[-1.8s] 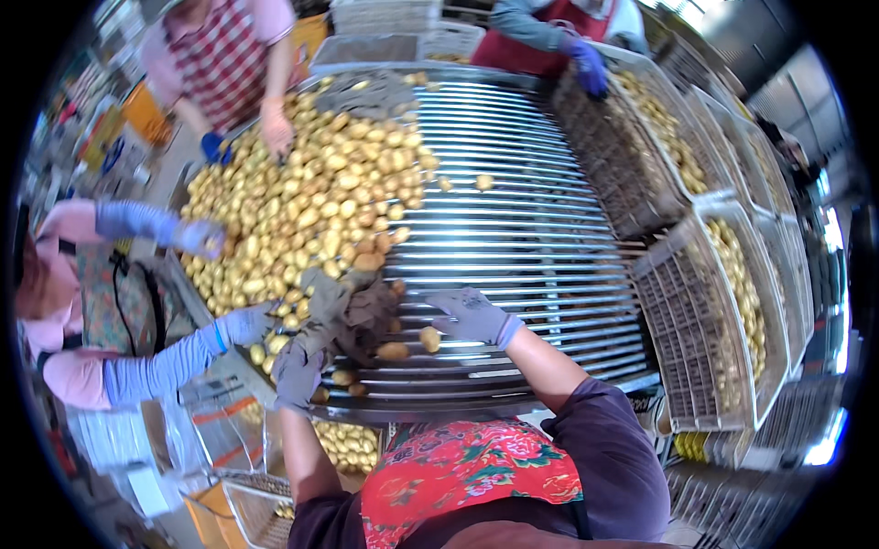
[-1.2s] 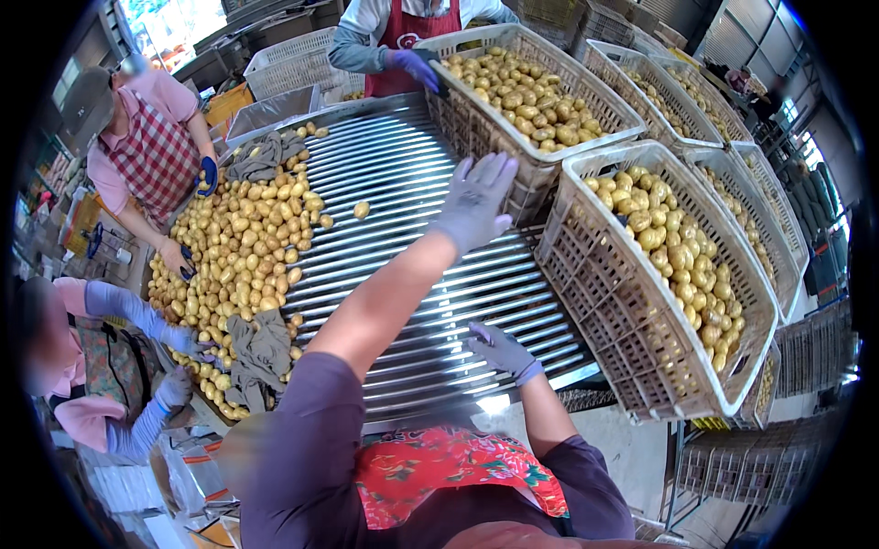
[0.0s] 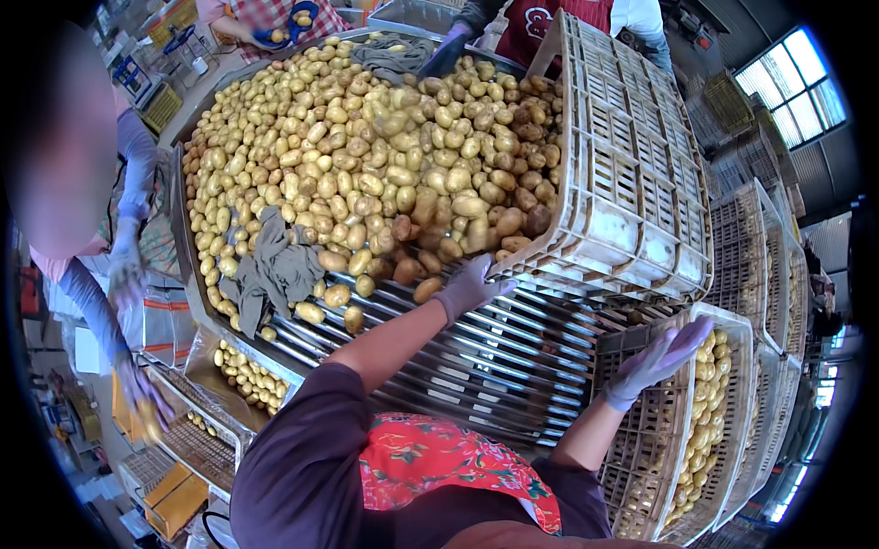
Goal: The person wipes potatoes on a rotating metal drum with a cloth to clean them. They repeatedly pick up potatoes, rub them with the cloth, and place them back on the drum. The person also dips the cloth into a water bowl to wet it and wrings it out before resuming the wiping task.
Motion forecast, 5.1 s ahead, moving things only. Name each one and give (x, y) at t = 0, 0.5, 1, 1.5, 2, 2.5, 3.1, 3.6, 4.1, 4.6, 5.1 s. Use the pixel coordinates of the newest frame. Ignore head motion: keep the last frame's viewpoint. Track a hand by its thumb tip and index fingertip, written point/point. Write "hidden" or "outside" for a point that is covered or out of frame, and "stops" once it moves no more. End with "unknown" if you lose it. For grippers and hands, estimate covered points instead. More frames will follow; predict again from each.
gray wiping cloth: (272, 270) (272, 270) (272, 270) (272, 270) (300, 254) (167, 243) (366, 229) (554, 544) outside outside (599, 543)
white plastic potato crate: (615, 165) (618, 153) (510, 149) (556, 140) (742, 116) (742, 116) hidden hidden hidden hidden hidden
left hand: (512, 282)/(498, 274) (523, 290)/(510, 264) (522, 302)/(535, 297) (386, 342)/(397, 314) (282, 258)/(273, 242) (121, 251)/(132, 211) (192, 148)/(227, 115) (502, 496)/(533, 474) (512, 539)/(521, 531) (537, 490)/(541, 484) (525, 487)/(523, 476)
right hand: (689, 339)/(707, 319) (701, 290)/(699, 277) (495, 213)/(541, 153) unknown

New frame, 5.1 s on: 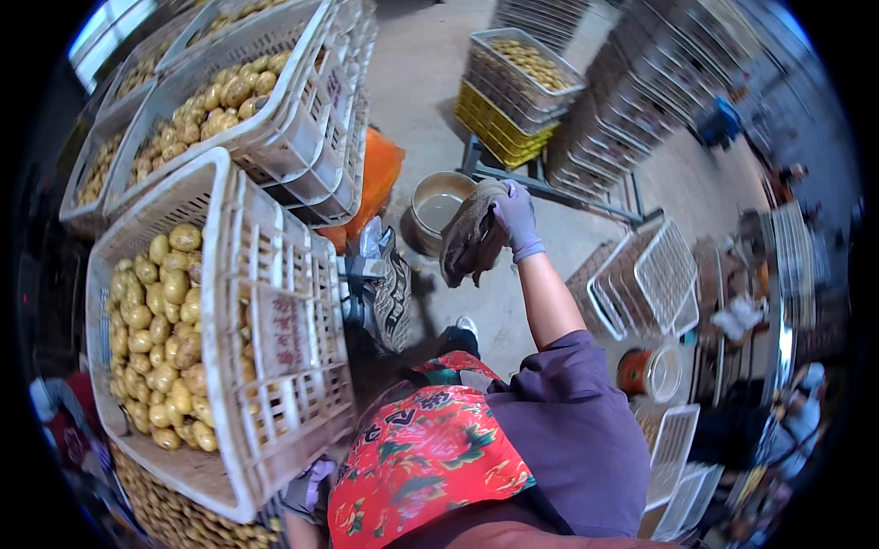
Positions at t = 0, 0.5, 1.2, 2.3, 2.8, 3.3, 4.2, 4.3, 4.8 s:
gray wiping cloth: (471, 236) (456, 200) (455, 218) (453, 190) (465, 178) (456, 182) (450, 179) (452, 177) (463, 168)
left hand: (327, 465)/(327, 455) (395, 417)/(396, 412) (466, 338)/(461, 340) (436, 197)/(454, 202) (447, 200)/(455, 199) (442, 195)/(450, 184) (433, 194)/(451, 188) (438, 196)/(447, 187) (465, 172)/(453, 165)
right hand: (492, 195)/(491, 187) (472, 199)/(478, 192) (462, 228)/(459, 225) (466, 190)/(463, 194) (482, 153)/(467, 163) (455, 161)/(438, 178) (463, 169)/(452, 174) (462, 164)/(448, 168) (453, 182)/(446, 186)

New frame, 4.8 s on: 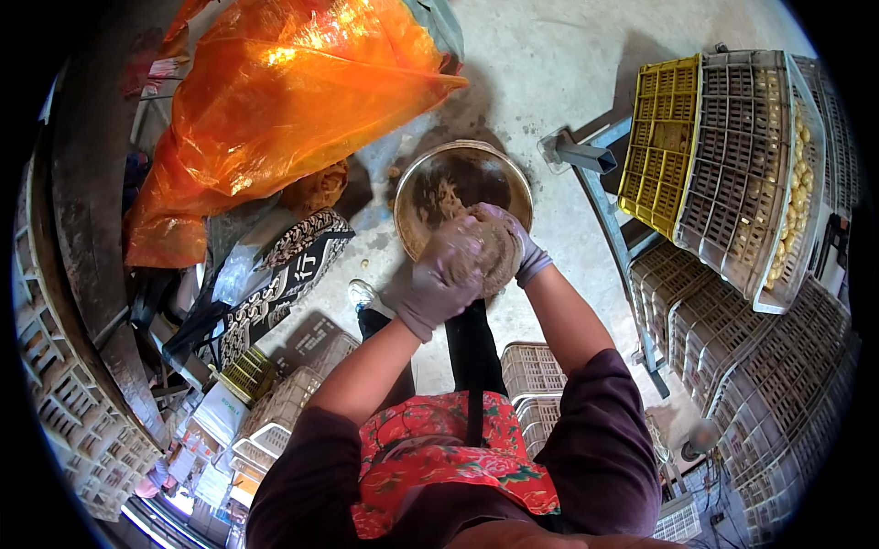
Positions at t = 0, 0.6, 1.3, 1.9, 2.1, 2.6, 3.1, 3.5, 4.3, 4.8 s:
gray wiping cloth: (492, 251) (479, 236) (345, 365) (145, 472) (133, 473) (94, 422) (91, 379) (91, 368) (105, 385) (110, 381)
left hand: (479, 273)/(473, 239) (502, 295)/(508, 287) (298, 361)/(296, 347) (160, 488)/(145, 475) (146, 488)/(134, 478) (100, 438)/(91, 427) (90, 390)/(86, 384) (98, 370)/(86, 361) (118, 399)/(108, 391) (124, 391)/(113, 384)
right hand: (470, 229)/(459, 218) (472, 235)/(464, 226) (342, 329)/(327, 338) (137, 461)/(142, 450) (139, 449)/(138, 434) (126, 422)/(122, 414) (80, 382)/(74, 374) (95, 370)/(80, 367) (115, 395)/(105, 389) (118, 387)/(107, 380)

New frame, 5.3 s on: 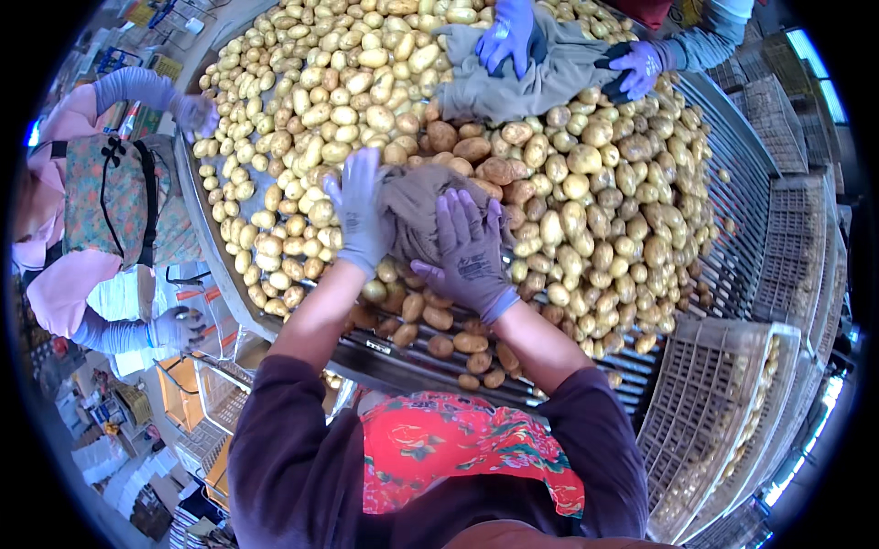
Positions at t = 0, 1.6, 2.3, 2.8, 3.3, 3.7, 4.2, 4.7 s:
gray wiping cloth: (426, 213) (459, 223) (507, 220) (499, 252) (643, 273) (574, 298) (538, 307) (536, 300)
left hand: (383, 181)/(378, 149) (418, 173)/(415, 147) (471, 190)/(489, 154) (453, 267)/(456, 226) (511, 228)/(520, 188) (486, 281)/(518, 254) (456, 305)/(483, 273) (463, 301)/(490, 272)
right hand: (421, 255)/(447, 195) (492, 235)/(491, 204) (507, 249)/(527, 204) (518, 292)/(522, 255) (677, 354)/(705, 306) (567, 342)/(608, 296) (535, 341)/(535, 308) (520, 327)/(528, 302)

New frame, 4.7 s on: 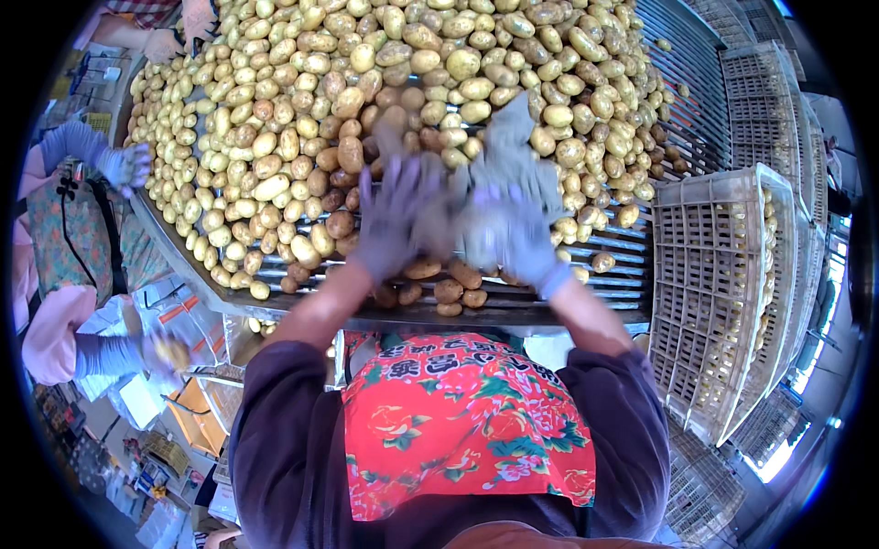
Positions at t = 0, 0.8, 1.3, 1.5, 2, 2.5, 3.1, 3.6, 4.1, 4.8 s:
gray wiping cloth: (492, 192) (467, 161) (417, 102) (434, 171) (448, 221) (452, 220) (459, 193) (441, 243) (437, 213) (439, 215)
left hand: (417, 216)/(435, 176) (415, 160)/(410, 121) (377, 54)/(377, 14) (390, 173)/(389, 131) (393, 210)/(398, 172) (412, 251)/(412, 216) (404, 176)/(394, 143) (396, 280)/(405, 241) (379, 243)/(380, 193) (375, 157)/(364, 149)
right hand: (484, 226)/(481, 193) (493, 172)/(490, 135) (413, 144)/(420, 93) (465, 191)/(456, 148) (466, 240)/(459, 204) (470, 237)/(456, 197) (445, 217)/(446, 176) (479, 251)/(472, 217) (466, 218)/(461, 186) (437, 227)/(438, 184)

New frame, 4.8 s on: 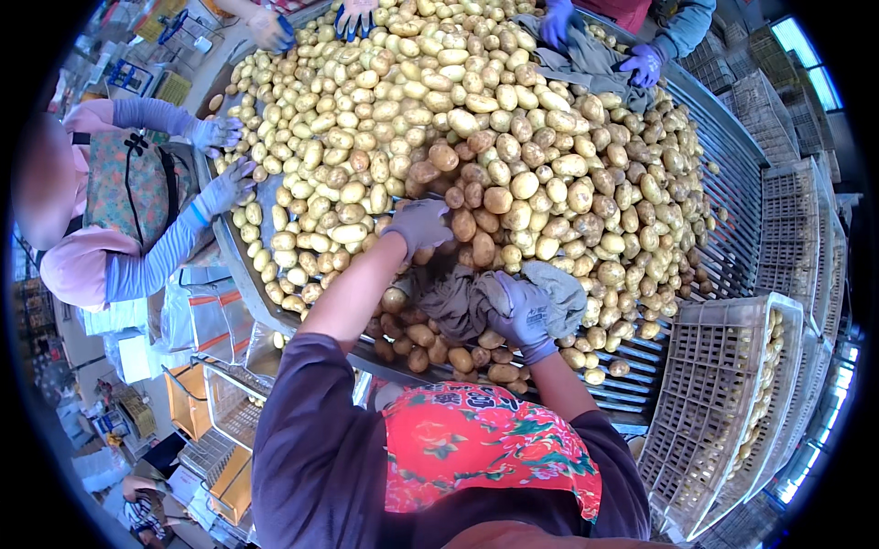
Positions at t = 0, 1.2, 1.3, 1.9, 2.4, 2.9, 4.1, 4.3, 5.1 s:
gray wiping cloth: (492, 299) (488, 299) (486, 301) (487, 285) (490, 271) (494, 269) (488, 211) (485, 195) (476, 229)
handful of potatoes: hidden (439, 178) (424, 191) (326, 368) (331, 441) hidden hidden hidden hidden
left hand: (449, 234)/(439, 223) (451, 167)/(461, 157) (425, 163)/(447, 164) (307, 371)/(312, 341) (322, 448)/(319, 432) (224, 445)/(227, 438) (434, 183)/(435, 134) (449, 167)/(456, 128) (431, 205)/(449, 171)
right hand: (487, 309)/(498, 273) (485, 311)/(497, 275) (487, 310)/(495, 275) (502, 284)/(493, 265) (501, 269)/(501, 247) (506, 268)/(507, 246) (537, 265)/(564, 216) (487, 227)/(495, 179) (481, 266)/(484, 228)

